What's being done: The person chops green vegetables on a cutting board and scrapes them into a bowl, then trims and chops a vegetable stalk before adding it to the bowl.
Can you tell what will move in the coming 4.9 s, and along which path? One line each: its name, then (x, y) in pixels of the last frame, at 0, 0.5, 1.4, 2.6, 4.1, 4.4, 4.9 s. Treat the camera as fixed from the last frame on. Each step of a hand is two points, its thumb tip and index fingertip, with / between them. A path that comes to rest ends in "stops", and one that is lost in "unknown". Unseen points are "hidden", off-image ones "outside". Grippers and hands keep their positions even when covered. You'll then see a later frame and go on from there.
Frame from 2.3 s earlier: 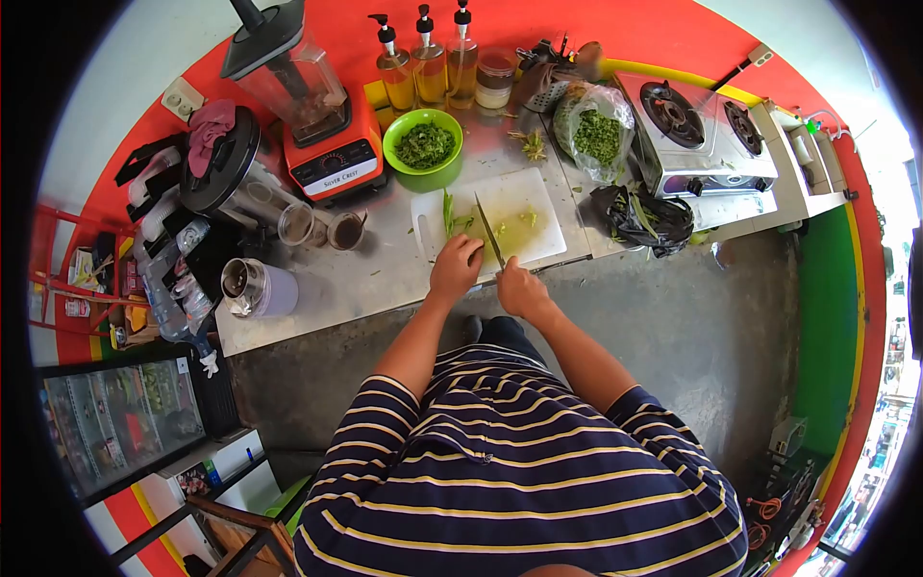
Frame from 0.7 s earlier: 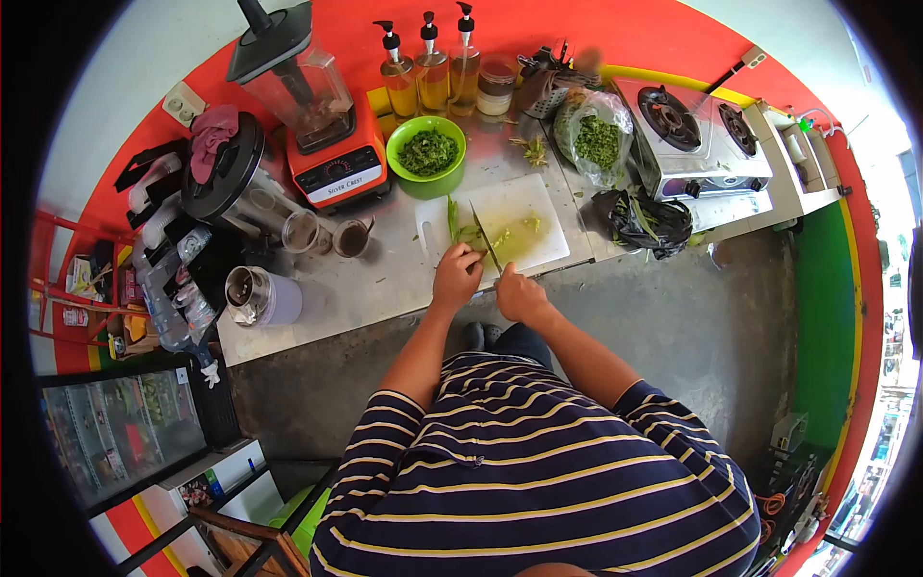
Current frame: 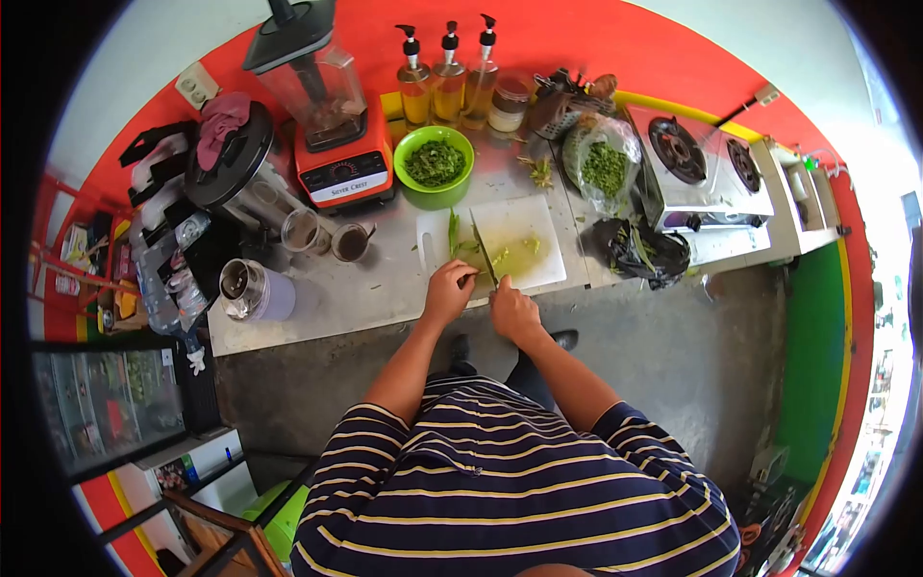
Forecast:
kitchen knife: (485, 250) (530, 237) (508, 250) (501, 256) (539, 259) (549, 257) (540, 268)
leafy green vegetable stalk: (464, 248) (464, 248) (464, 248) (464, 248) (468, 244) (469, 245) (455, 228)
pile of chopped green stem bits: (500, 255) (538, 245) stops
left hand: (472, 274)/(475, 269) (491, 268)/(488, 264) (503, 265)/(500, 263) (498, 265)/(496, 264) (468, 251)/(464, 246) (473, 250)/(469, 240) (461, 224)/(460, 224)
right hand: (492, 291)/(505, 285) (532, 273)/(544, 270) (516, 293)/(527, 287) (512, 296)/(522, 295) (546, 292)/(558, 292) (561, 295)/(571, 296) (566, 299)/(570, 296)

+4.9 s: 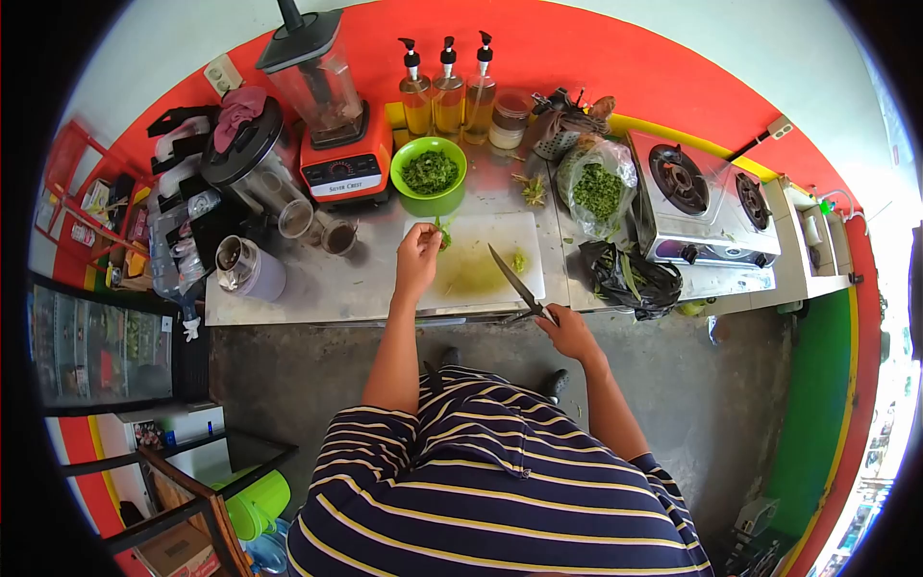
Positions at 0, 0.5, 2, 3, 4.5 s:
kitchen knife: (516, 283) (511, 262) (505, 273) (493, 256) (484, 254)
leafy green vegetable stalk: (441, 237) (454, 254) (487, 275) (476, 276) (471, 277)
left hand: (439, 230)/(439, 230) (458, 250)/(455, 250) (486, 277)/(488, 268) (474, 275)/(479, 267) (474, 276)/(473, 264)
right hand: (539, 317)/(545, 315) (528, 298)/(535, 295) (514, 304)/(526, 306) (496, 292)/(511, 293) (490, 288)/(506, 284)

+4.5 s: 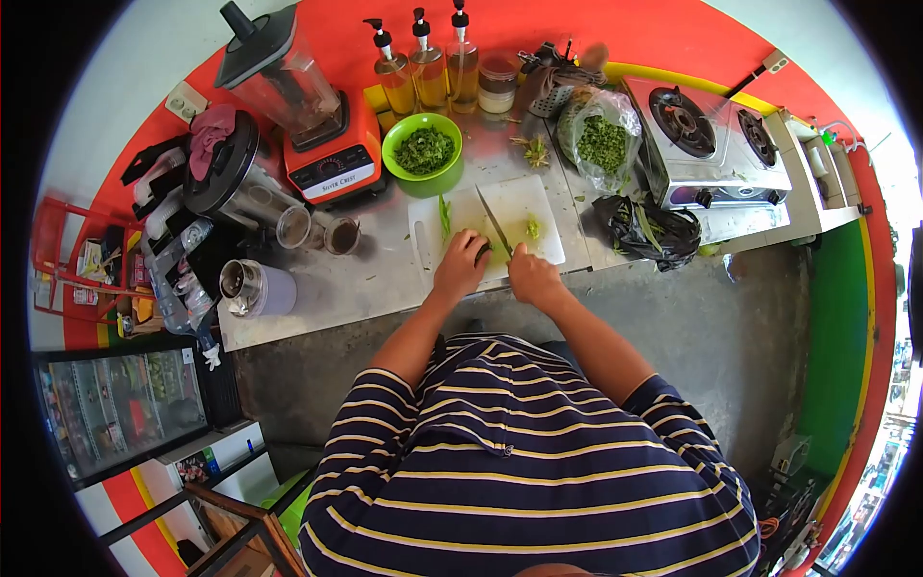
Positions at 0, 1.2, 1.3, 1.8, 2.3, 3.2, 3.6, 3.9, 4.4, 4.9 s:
kitchen knife: (496, 226) (492, 232) (493, 235) (502, 232) (498, 233) (487, 231) (485, 228) (486, 236) (481, 232) (476, 224)
leafy green vegetable stalk: (486, 252) (480, 245) (483, 244) (484, 240) (482, 241) (482, 240) (479, 236) (477, 237) (470, 235) (466, 232)
left hand: (489, 251)/(486, 239) (482, 252)/(473, 227) (480, 251)/(473, 226) (480, 248)/(479, 241) (477, 248)/(480, 241) (477, 249)/(478, 241) (473, 256)/(477, 243) stops
right hand: (508, 260)/(523, 254) (510, 271)/(523, 265) (508, 278)/(521, 273) (512, 271)/(527, 267) (512, 276)/(524, 269) (513, 276)/(518, 260) (510, 279)/(515, 258) (502, 285)/(512, 267) (499, 279)/(509, 264) (495, 273)/(503, 256)

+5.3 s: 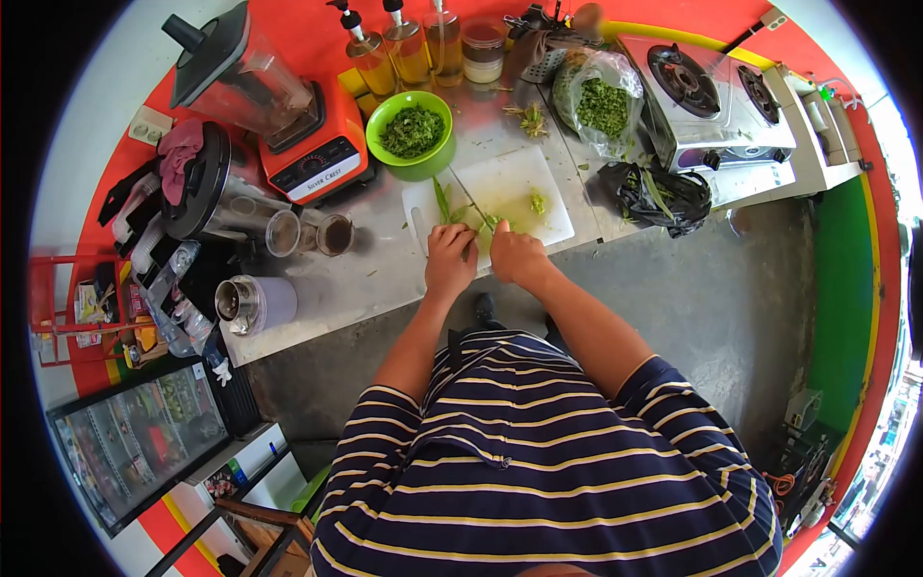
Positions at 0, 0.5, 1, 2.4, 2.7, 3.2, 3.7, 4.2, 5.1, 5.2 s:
kitchen knife: (475, 205) (477, 216) (473, 216) (469, 214) (467, 218) (468, 219) (467, 221) (501, 204) (480, 207) (483, 211)
leafy green vegetable stalk: (463, 215) (464, 215) (462, 215) (451, 211) (452, 213) (449, 211) (449, 211) (442, 203) (468, 236) (472, 236)
pile of chopped green leaf pieces: (492, 221) (492, 221) (492, 221) (492, 221) (492, 221) (492, 221) (492, 221) (518, 219) stops
left hand: (474, 239)/(474, 231) (473, 237)/(472, 229) (474, 238)/(472, 230) (476, 240)/(474, 231) (476, 239)/(473, 230) (474, 236)/(471, 228) (474, 236)/(471, 228) (480, 228)/(481, 219) (457, 275)/(462, 234) (458, 274)/(461, 234)
right hand: (503, 257)/(509, 237) (502, 266)/(507, 247) (500, 262)/(506, 244) (502, 258)/(507, 245) (500, 255)/(504, 244) (504, 262)/(505, 246) (503, 267)/(506, 253) (529, 250)/(534, 239) (518, 246)/(520, 233) (519, 251)/(521, 237)

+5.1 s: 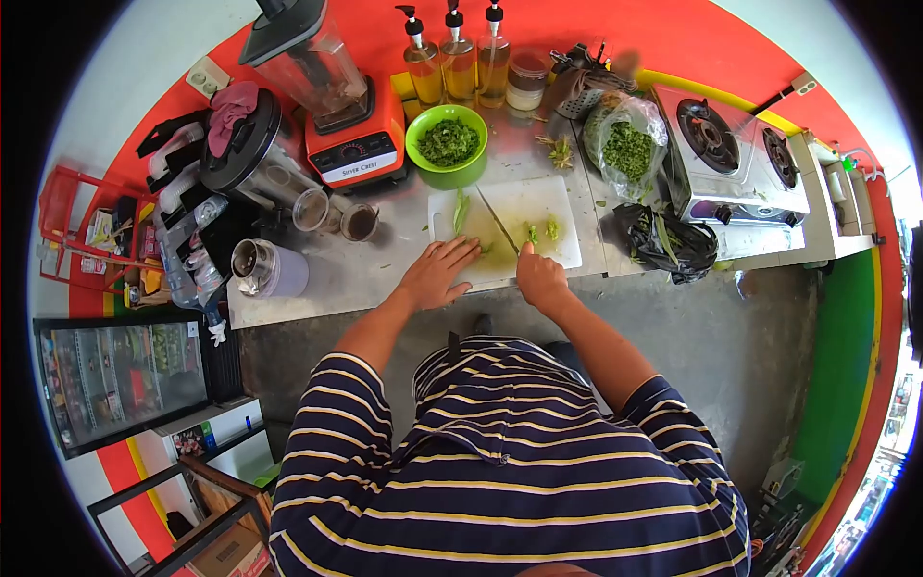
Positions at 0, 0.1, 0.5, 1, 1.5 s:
kitchen knife: (499, 224) (501, 227) (496, 226) (493, 232) (496, 248)
right hand: (528, 266)/(532, 254) (528, 270)/(532, 257) (520, 274)/(526, 260) (519, 274)/(526, 262) (519, 288)/(527, 274)

